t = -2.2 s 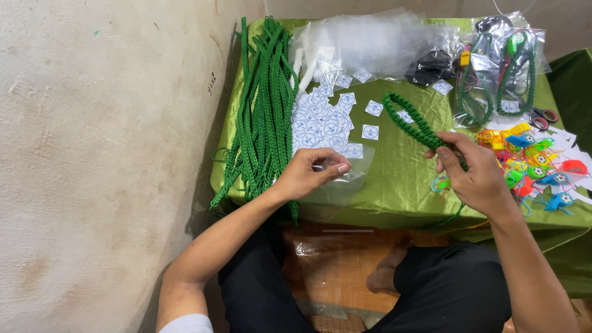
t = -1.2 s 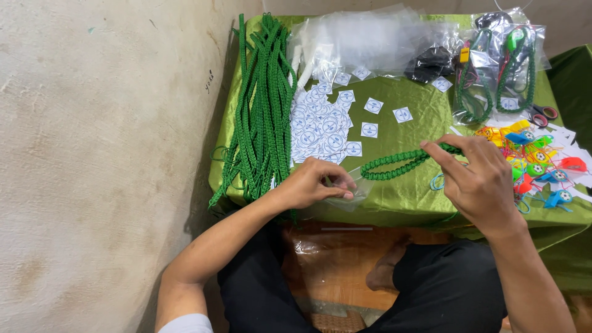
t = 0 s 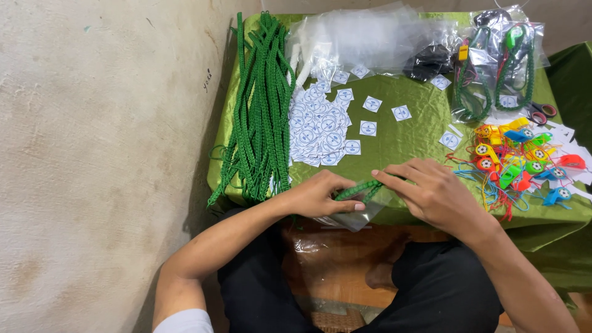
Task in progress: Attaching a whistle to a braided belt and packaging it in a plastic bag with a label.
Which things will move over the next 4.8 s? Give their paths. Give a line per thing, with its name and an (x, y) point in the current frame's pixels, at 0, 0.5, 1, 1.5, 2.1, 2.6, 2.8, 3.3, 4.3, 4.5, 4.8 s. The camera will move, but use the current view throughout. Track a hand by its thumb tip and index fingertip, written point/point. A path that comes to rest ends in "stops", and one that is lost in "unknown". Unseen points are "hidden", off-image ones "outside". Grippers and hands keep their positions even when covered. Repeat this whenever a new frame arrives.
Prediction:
green braided lanyard with green whistle: (370, 188) (381, 188) (384, 179) (373, 174) (361, 198) (356, 198) (354, 200) (353, 203) (357, 197) (371, 192) (371, 202)
clear plastic bag: (344, 213) (335, 235) (337, 229) (339, 229) (338, 233) (341, 228) (343, 226) (351, 210) (355, 202) (371, 196) (371, 202)
left hand: (361, 209)/(351, 208) (362, 212)/(358, 212) (360, 211)/(350, 214) (362, 181)/(369, 198) (372, 193)/(370, 195) (374, 192)/(368, 191) (374, 191)/(368, 190) (374, 188)/(370, 189) (369, 192)/(370, 166) (372, 221)/(378, 184) (380, 212)/(380, 205)
right hand: (398, 193)/(376, 171) (399, 203)/(386, 172) (423, 180)/(415, 164) (423, 147)/(419, 144) (402, 167)/(394, 157) (404, 159)/(397, 150) (394, 167)/(392, 145) (382, 173)/(373, 157) (380, 172)/(380, 169) (388, 172)/(390, 166) (407, 160)/(410, 154)

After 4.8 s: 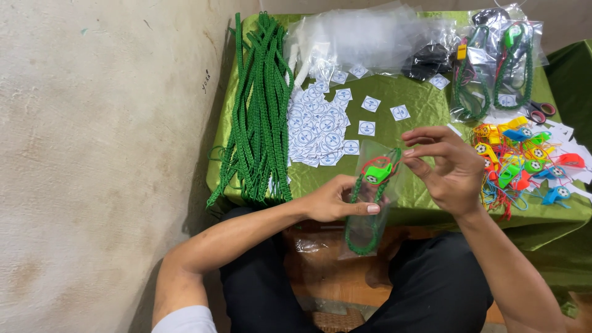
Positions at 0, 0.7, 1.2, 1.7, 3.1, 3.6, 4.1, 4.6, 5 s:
green braided lanyard with green whistle: (369, 202) (358, 189) (352, 182) (345, 186) (353, 184) (352, 187) (350, 187) (346, 187) (356, 164)
clear plastic bag: (369, 202) (356, 191) (352, 186) (347, 190) (350, 189) (349, 193) (353, 186) (348, 183) (359, 156)
left hand: (379, 212)/(378, 204) (362, 199)/(370, 191) (356, 195)/(360, 188) (353, 192)/(359, 180) (354, 195)/(366, 163) (355, 195)/(364, 178) (355, 194)/(365, 168) (354, 191)/(359, 178) (351, 197)/(359, 155)
right hand: (406, 160)/(408, 153) (407, 182)/(397, 175) (455, 110)/(446, 102) (431, 97)/(414, 83) (390, 149)/(376, 140) (369, 167)/(354, 155) (400, 157)/(395, 142) (380, 163)/(376, 150) (392, 150)/(385, 138)

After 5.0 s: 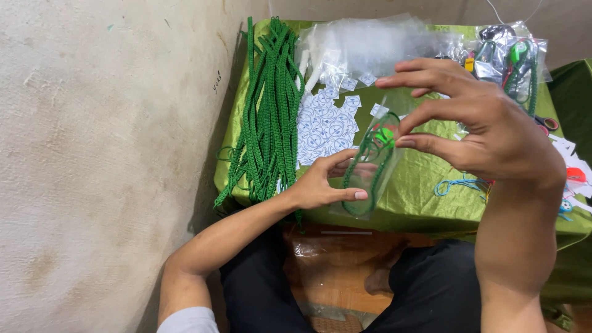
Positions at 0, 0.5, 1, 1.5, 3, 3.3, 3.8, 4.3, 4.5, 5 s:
green braided lanyard with green whistle: (372, 165) (370, 179) (360, 187) (354, 181) stops
clear plastic bag: (376, 157) (371, 166) (363, 173) (357, 169) stops
white square label with blue logo: (376, 135) (376, 135) (376, 135) (376, 135) (389, 130) (387, 120) (406, 94) (416, 91) (410, 97) (396, 125)
left hand: (361, 199)/(370, 157) (362, 211)/(373, 162) (365, 195)/(373, 168) (359, 174)/(365, 155) (366, 179)/(372, 170) (362, 174)/(367, 167) (362, 175)/(370, 171) stops
right hand: (408, 152)/(403, 140) (398, 147)/(397, 142) (391, 146)/(395, 143) (401, 108)/(397, 102) (387, 139)/(393, 124) (386, 129)/(382, 116) (403, 101)/(402, 80) (408, 88)/(398, 78) (403, 94)/(390, 87) (390, 120)/(377, 106)

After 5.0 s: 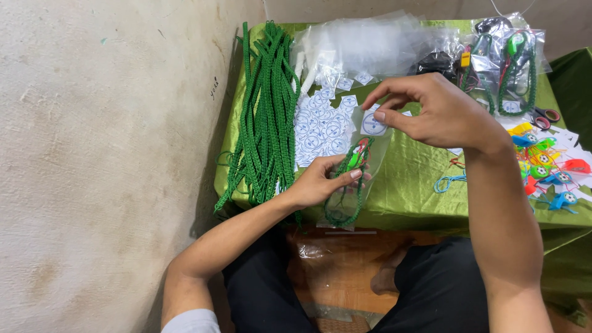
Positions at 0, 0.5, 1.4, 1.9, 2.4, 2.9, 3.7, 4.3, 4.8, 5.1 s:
green braided lanyard with green whistle: (349, 182) (349, 186) (349, 186) (349, 185) (351, 191) (353, 195) (353, 195) (368, 196) (359, 196) (359, 196)
clear plastic bag: (352, 172) (351, 176) (353, 176) (353, 175) (354, 182) (355, 186) (357, 184) (369, 182) (362, 183) (361, 185)
white square label with blue logo: (374, 124) (371, 146) (366, 152) (364, 154) (351, 170) (352, 170) (357, 165) (364, 165) stops
left hand: (358, 174)/(364, 173) (358, 177)/(368, 168) (359, 178)/(365, 170) (359, 178)/(366, 166) (360, 179)/(369, 158) (364, 175)/(366, 157) (349, 152)/(351, 149) (350, 158)/(329, 153) (347, 152)/(350, 141) (345, 152)/(349, 150)
right hand: (379, 119)/(366, 106) (376, 142)/(350, 92) (370, 135)/(350, 98) (389, 136)/(380, 91) (376, 152)/(366, 131) (379, 163)/(377, 134) (384, 160)/(387, 163) (388, 156)/(388, 147) (389, 158)/(389, 148) (387, 160)/(386, 152)

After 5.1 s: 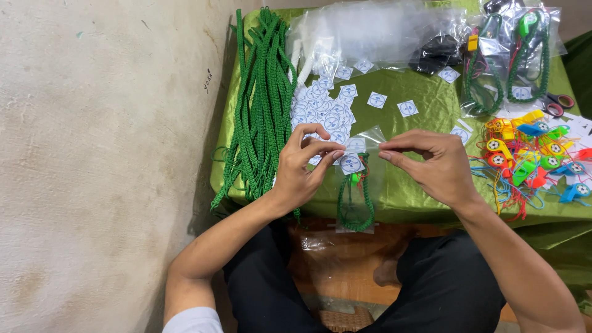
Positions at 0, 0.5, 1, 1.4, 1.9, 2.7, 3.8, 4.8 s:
green braided lanyard with green whistle: (355, 194) (360, 194) (368, 192) (363, 191) (358, 186) (416, 121) (456, 82) (458, 87)
clear plastic bag: (357, 183) (360, 191) (368, 189) (364, 189) (357, 183) (419, 117) (457, 77) (458, 81)
white square label with blue logo: (351, 164) (351, 162) (354, 159) (347, 155) (338, 143) (425, 62) (462, 30) (464, 30)
left hand: (340, 148)/(344, 146) (340, 148)/(345, 145) (355, 164)/(351, 137) (354, 163)/(353, 150) (347, 149)/(345, 136) (345, 153)/(345, 129) (351, 166)/(354, 151) (351, 167)/(355, 151)
right hand: (385, 155)/(383, 147) (386, 151)/(381, 144) (385, 147)/(383, 134) (376, 145)/(377, 131) (355, 159)/(357, 142) (439, 80)/(442, 67) (473, 41)/(498, 24) (458, 46)/(475, 30)

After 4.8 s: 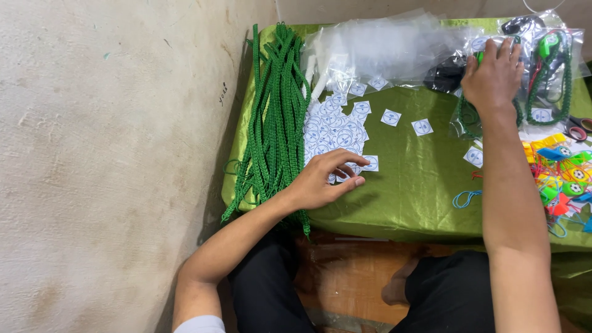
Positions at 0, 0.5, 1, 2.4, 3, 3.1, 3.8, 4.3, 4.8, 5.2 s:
green braided belt: hidden hidden hidden (402, 180) (372, 198) (374, 198) (383, 195) (383, 185) (389, 185) (389, 206)
left hand: (362, 181)/(366, 165) (350, 165)/(354, 150) (249, 112)/(237, 108) (384, 256)/(382, 221) (343, 192)/(341, 156) (340, 194)/(341, 169) (332, 194)/(332, 182) (313, 180)/(312, 168) (325, 187)/(326, 173) (340, 203)/(340, 189)
right hand: (473, 58)/(491, 42) (545, 6)/outside unknown

